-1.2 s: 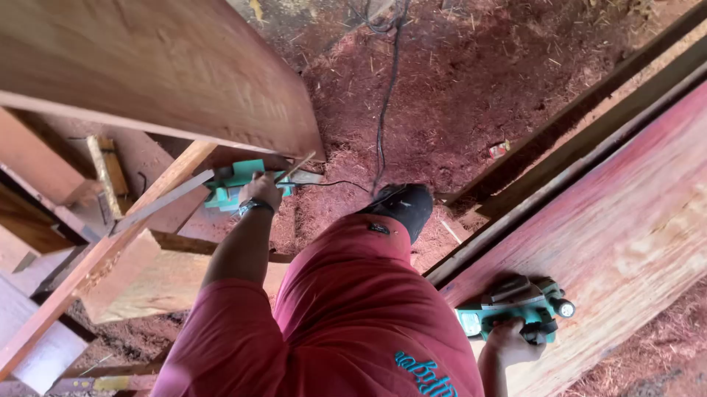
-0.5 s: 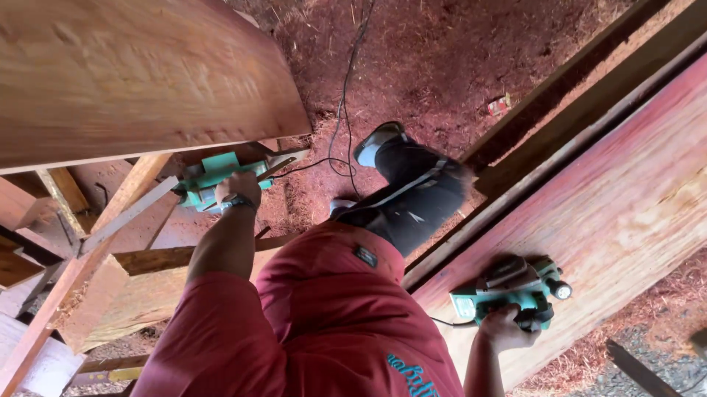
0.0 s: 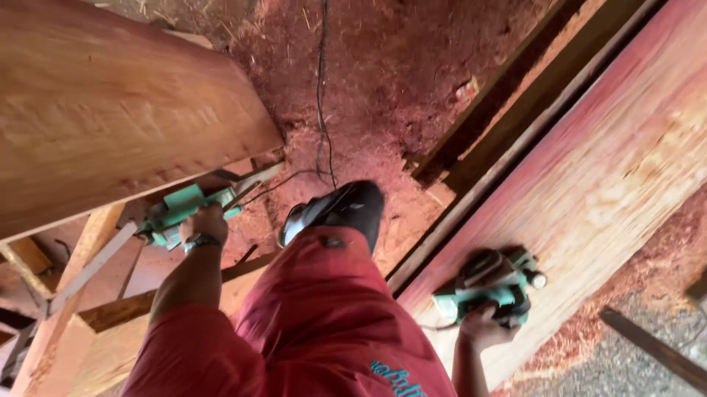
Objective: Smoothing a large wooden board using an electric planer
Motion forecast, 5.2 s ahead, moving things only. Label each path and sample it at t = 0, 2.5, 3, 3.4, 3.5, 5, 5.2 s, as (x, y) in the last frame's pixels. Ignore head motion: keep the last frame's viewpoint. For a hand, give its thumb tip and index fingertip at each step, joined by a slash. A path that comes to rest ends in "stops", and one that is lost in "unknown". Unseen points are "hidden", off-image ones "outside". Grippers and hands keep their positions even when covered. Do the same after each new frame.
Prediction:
green electric planer: (489, 290) hidden hidden hidden hidden (481, 390) (481, 390)
large reddish wooden board: (602, 182) (528, 228) (535, 235) (533, 227) (522, 218) (540, 176) (538, 160)
thin flat wooden stick: (241, 196) (387, 258) (383, 295) (374, 274) (367, 250) (351, 222) (344, 194)
left hand: (215, 216)/(219, 213) (401, 288)/(382, 287) (383, 333)/(373, 328) (375, 308)/(358, 311) (374, 288)/(361, 276) (353, 254)/(331, 254) (336, 232)/(311, 233)

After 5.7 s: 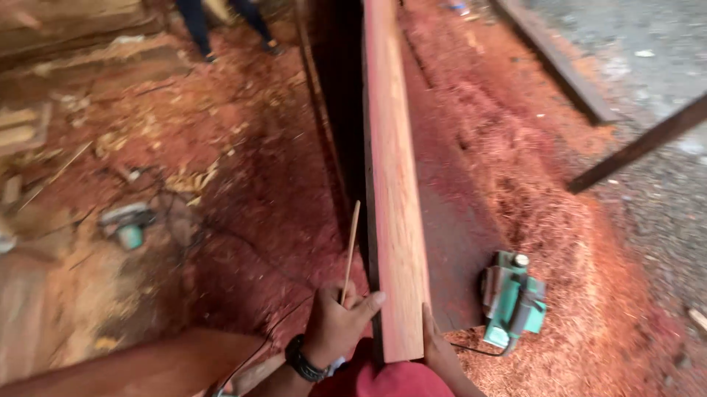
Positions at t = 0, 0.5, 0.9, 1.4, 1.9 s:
large reddish wooden board: (392, 176) (420, 166) (434, 158) (448, 152) (451, 157)
thin flat wooden stick: (350, 251) (422, 216) (448, 214) (463, 216) (461, 216)
left hand: (382, 291)/(344, 310) (465, 280)/(452, 278) (500, 273)/(450, 273) (526, 271)/(470, 274) (510, 279)/(482, 281)
right hand: (409, 347)/(425, 301) (428, 341)/(431, 328) (417, 334)/(426, 326) (433, 324)/(443, 311) (444, 343)/(453, 326)

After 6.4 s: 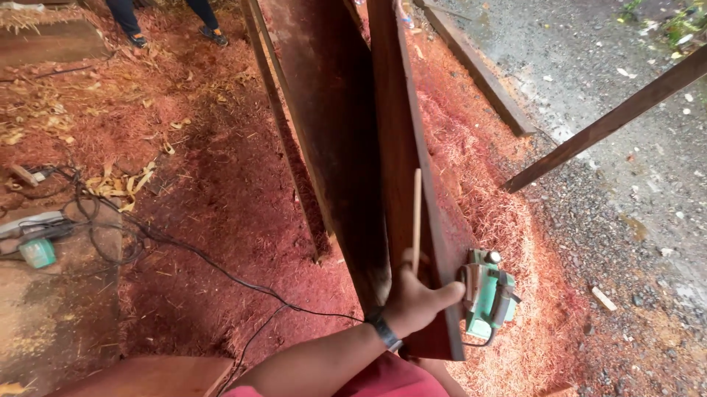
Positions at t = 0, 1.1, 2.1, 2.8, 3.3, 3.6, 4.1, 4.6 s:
green electric planer: (487, 296) (487, 296) (487, 296) (502, 291) (518, 305) (545, 351) (484, 348) (491, 324)
large reddish wooden board: (404, 165) (347, 193) (356, 196) (384, 185) (393, 188) (393, 194) (412, 233) (412, 233)
thin flat wooden stick: (416, 221) (286, 333) (317, 323) (326, 317) (322, 330) (340, 322) (326, 303) (317, 337)
left hand: (457, 286)/(430, 266) (304, 324)/(287, 343) (324, 331)/(318, 354) (334, 326)/(331, 355) (335, 339)/(334, 372) (347, 335)/(341, 362) (353, 322)/(355, 342) (340, 359)/(346, 369)

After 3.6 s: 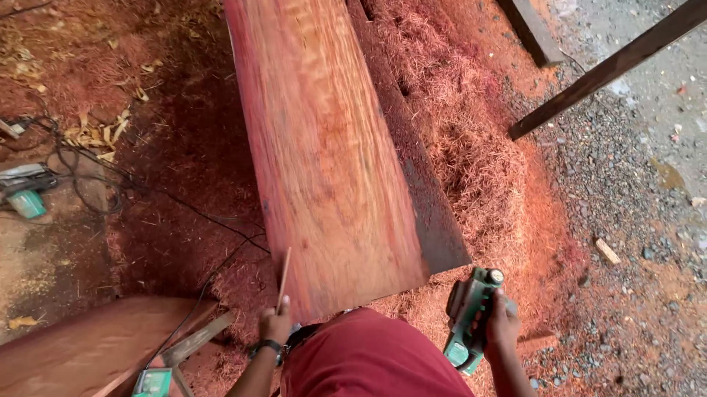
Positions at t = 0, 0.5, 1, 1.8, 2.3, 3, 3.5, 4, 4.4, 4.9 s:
green electric planer: (477, 318) (410, 313) (405, 294) (370, 333) (337, 326) (321, 292) (297, 240) (283, 211) (272, 178) (258, 118)
large reddish wooden board: (323, 143) (338, 190) stops
thin flat wooden stick: (283, 278) (262, 260) (256, 292) (281, 280) (226, 299) (197, 290) (167, 300) (150, 292) (130, 284) (119, 286)
left hand: (286, 291)/(285, 315) (288, 280)/(293, 298) (278, 313)/(285, 323) (293, 311)/(284, 322) (233, 332)/(227, 347) (213, 320)/(223, 325) (191, 325)/(202, 328) (179, 313)/(194, 313) (169, 300)/(183, 304) (151, 300)/(170, 305)
right hand: (499, 287)/(483, 306) (438, 302)/(424, 320) (439, 304)/(417, 312) (381, 341)/(376, 364) (346, 344)/(345, 360) (331, 304)/(331, 323) (310, 244)/(312, 266) (299, 207)/(302, 231) (285, 174)/(293, 195) (266, 116)/(275, 136)

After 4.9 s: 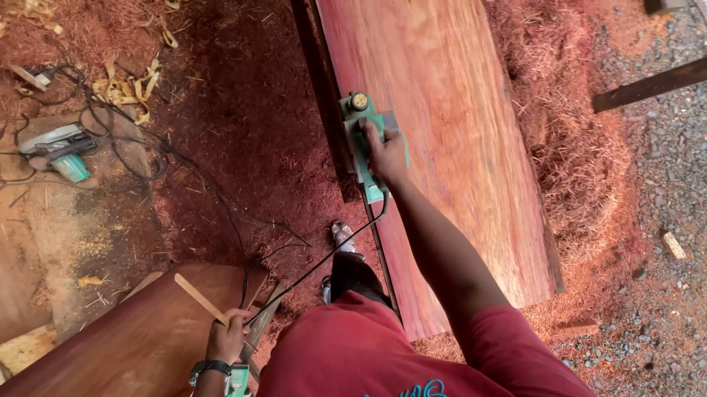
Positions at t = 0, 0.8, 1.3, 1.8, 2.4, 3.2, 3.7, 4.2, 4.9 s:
green electric planer: (370, 141) (346, 69) (339, 48) (411, 251) (437, 381) (427, 351) (416, 313) (396, 252) (376, 182)
thin flat wooden stick: (202, 299) (190, 280) (180, 287) (240, 269) (327, 300) (289, 293) (270, 286) (223, 288) (194, 303)
left hand: (235, 315)/(251, 316) (237, 280)/(251, 278) (236, 275)/(248, 272) (261, 293)/(272, 290) (320, 335)/(328, 334) (299, 325)/(309, 323) (285, 316)/(296, 313) (248, 315)/(261, 310) (236, 312)/(247, 306)
right hand: (367, 122)/(374, 148) (343, 40)/(354, 70) (337, 14)/(343, 41) (421, 241)/(416, 255) outside (432, 368)/(430, 383) (420, 326)/(417, 343) (399, 251)/(394, 271) (374, 162)/(382, 188)

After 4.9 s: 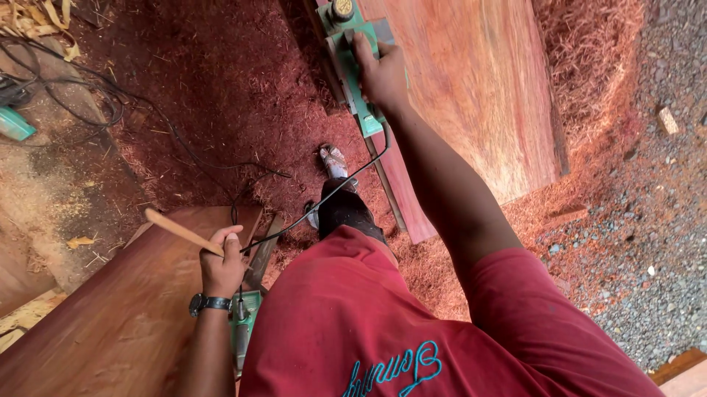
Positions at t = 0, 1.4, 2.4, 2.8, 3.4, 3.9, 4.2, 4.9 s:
green electric planer: (360, 61) outside (473, 273) (441, 268) (425, 231) (400, 173) (385, 129) (356, 31)
thin flat wooden stick: (183, 232) (192, 187) (362, 223) (347, 216) (276, 217) (233, 216) (219, 221) (189, 215)
left hand: (231, 236)/(242, 229) (239, 170)/(251, 157) (357, 256)/(355, 270) (345, 255)/(341, 270) (298, 253)/(307, 255) (264, 247)/(274, 249) (251, 249)/(263, 252) (216, 237)/(224, 243)
right hand: (355, 31)/(369, 67) outside (470, 300)/(475, 309) (440, 307)/(443, 303) (425, 263)/(427, 265) (402, 202)/(407, 204) (390, 157)/(396, 159) (360, 52)/(378, 53)

